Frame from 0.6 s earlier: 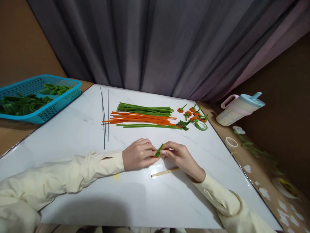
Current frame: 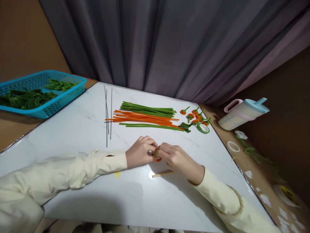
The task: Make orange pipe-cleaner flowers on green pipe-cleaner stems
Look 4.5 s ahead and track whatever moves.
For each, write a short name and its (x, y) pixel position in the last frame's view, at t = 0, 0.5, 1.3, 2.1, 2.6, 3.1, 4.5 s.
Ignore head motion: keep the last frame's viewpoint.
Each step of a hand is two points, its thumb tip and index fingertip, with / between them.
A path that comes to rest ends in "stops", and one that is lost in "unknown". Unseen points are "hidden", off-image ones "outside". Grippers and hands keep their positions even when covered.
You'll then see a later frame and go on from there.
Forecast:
orange pipe-cleaner flower with green stem: (158, 155) (162, 155) (163, 150) (164, 144) (164, 147) (163, 147) (162, 152)
left hand: (159, 157)/(153, 158) (159, 154)/(163, 155) (161, 153)/(161, 148) (168, 148)/(164, 155) (166, 149)/(162, 153) (169, 149)/(160, 154) (163, 157)/(157, 161)
right hand: (163, 152)/(159, 160) (163, 151)/(161, 151) (168, 154)/(163, 142) (167, 148)/(169, 136) (165, 150)/(167, 135) (164, 151)/(167, 136) (161, 157)/(160, 144)

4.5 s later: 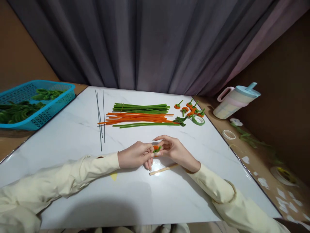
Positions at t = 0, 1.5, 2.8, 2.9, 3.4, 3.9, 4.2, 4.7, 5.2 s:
orange pipe-cleaner flower with green stem: (156, 149) (160, 149) (157, 143) (157, 144) (157, 146) (153, 142) (153, 143) (155, 139) (155, 141)
left hand: (158, 154)/(152, 158) (153, 148)/(154, 147) (157, 147)/(154, 151) (157, 149)/(155, 152) (155, 142)/(155, 142) (154, 139)/(151, 139) (154, 140)/(152, 140) (155, 141)/(155, 137) (153, 146)/(156, 142)
right hand: (155, 154)/(154, 141) (160, 153)/(157, 143) (160, 143)/(161, 144) (158, 145)/(161, 145) (160, 143)/(160, 144) (157, 145)/(154, 141) (156, 147)/(154, 145) (157, 144)/(154, 137) (157, 146)/(152, 141)

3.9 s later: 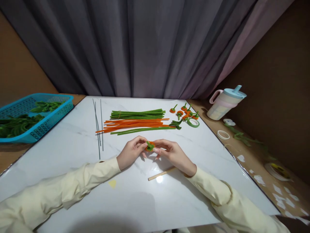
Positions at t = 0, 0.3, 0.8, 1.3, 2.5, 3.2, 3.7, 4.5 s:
orange pipe-cleaner flower with green stem: (150, 147) (150, 148) (152, 143) (152, 146) (151, 145) (151, 141) (152, 142) (153, 142)
left hand: (150, 144)/(148, 143) (151, 145)/(149, 145) (151, 145)/(151, 142) (150, 150)/(152, 147) (151, 143)/(151, 144) (149, 142)/(149, 141) (151, 144)/(151, 144) (148, 148)/(151, 140)
right hand: (153, 149)/(151, 145) (152, 151)/(150, 150) (154, 148)/(150, 142) (154, 151)/(149, 146) (156, 150)/(150, 142) (154, 144)/(149, 135) (153, 146)/(150, 139) (157, 147)/(154, 146)

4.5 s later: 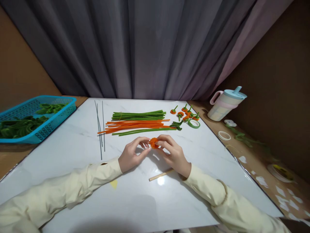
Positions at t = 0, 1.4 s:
left hand: (149, 148)/(151, 140) (150, 147)/(150, 148)
right hand: (158, 147)/(154, 147) (154, 140)/(149, 148)

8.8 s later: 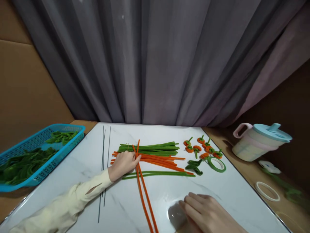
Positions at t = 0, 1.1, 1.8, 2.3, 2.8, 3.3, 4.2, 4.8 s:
orange pipe cleaner: (141, 192) (154, 170) (177, 147) (172, 149) (185, 155) (184, 153) (182, 154) (179, 157)
orange pipe cleaner: (147, 194) (178, 171) (186, 155) (186, 156) (190, 157) (188, 155) (185, 156) (181, 159)
left hand: (140, 155)/(132, 163) (167, 146)/(166, 156) (183, 152)/(179, 163) (180, 151)/(174, 165) (181, 157)/(178, 166) (184, 160)/(183, 168) (181, 159)/(182, 164) (176, 159)/(176, 166)
right hand: (189, 208)/(185, 215) (192, 126)/(186, 129) (194, 155)/(191, 154) (188, 158)/(183, 160) (191, 161)/(187, 164) (187, 156)/(175, 159) (186, 161)/(175, 162) (190, 169)/(179, 151)

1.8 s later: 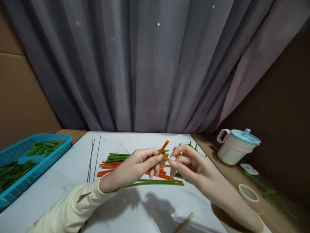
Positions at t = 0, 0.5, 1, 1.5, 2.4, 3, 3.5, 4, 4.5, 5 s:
orange pipe cleaner: (160, 152) (155, 154) (166, 160) (166, 158) (163, 159) (161, 162) (161, 158) (162, 157) (161, 156) (160, 155)
orange pipe cleaner: (167, 159) (167, 160) (170, 160) (169, 159) (167, 160) (163, 163) (163, 160) (163, 158) (162, 157) (161, 155)
left hand: (164, 156)/(162, 168) (162, 156)/(158, 170) (162, 161)/(161, 171) (165, 163)/(165, 172) (162, 163)/(164, 169) (159, 164)/(159, 171) (161, 161)/(162, 168) (161, 159)/(161, 166) (160, 158)/(163, 161) (160, 157)/(164, 158)
right hand: (172, 159)/(172, 158) (168, 162)/(165, 164) (170, 163)/(168, 167) (167, 160)/(158, 164) (166, 165)/(157, 166) (171, 172)/(159, 155) (172, 169)/(160, 151) (169, 168)/(162, 154) (170, 168)/(159, 151) (170, 165)/(159, 150)

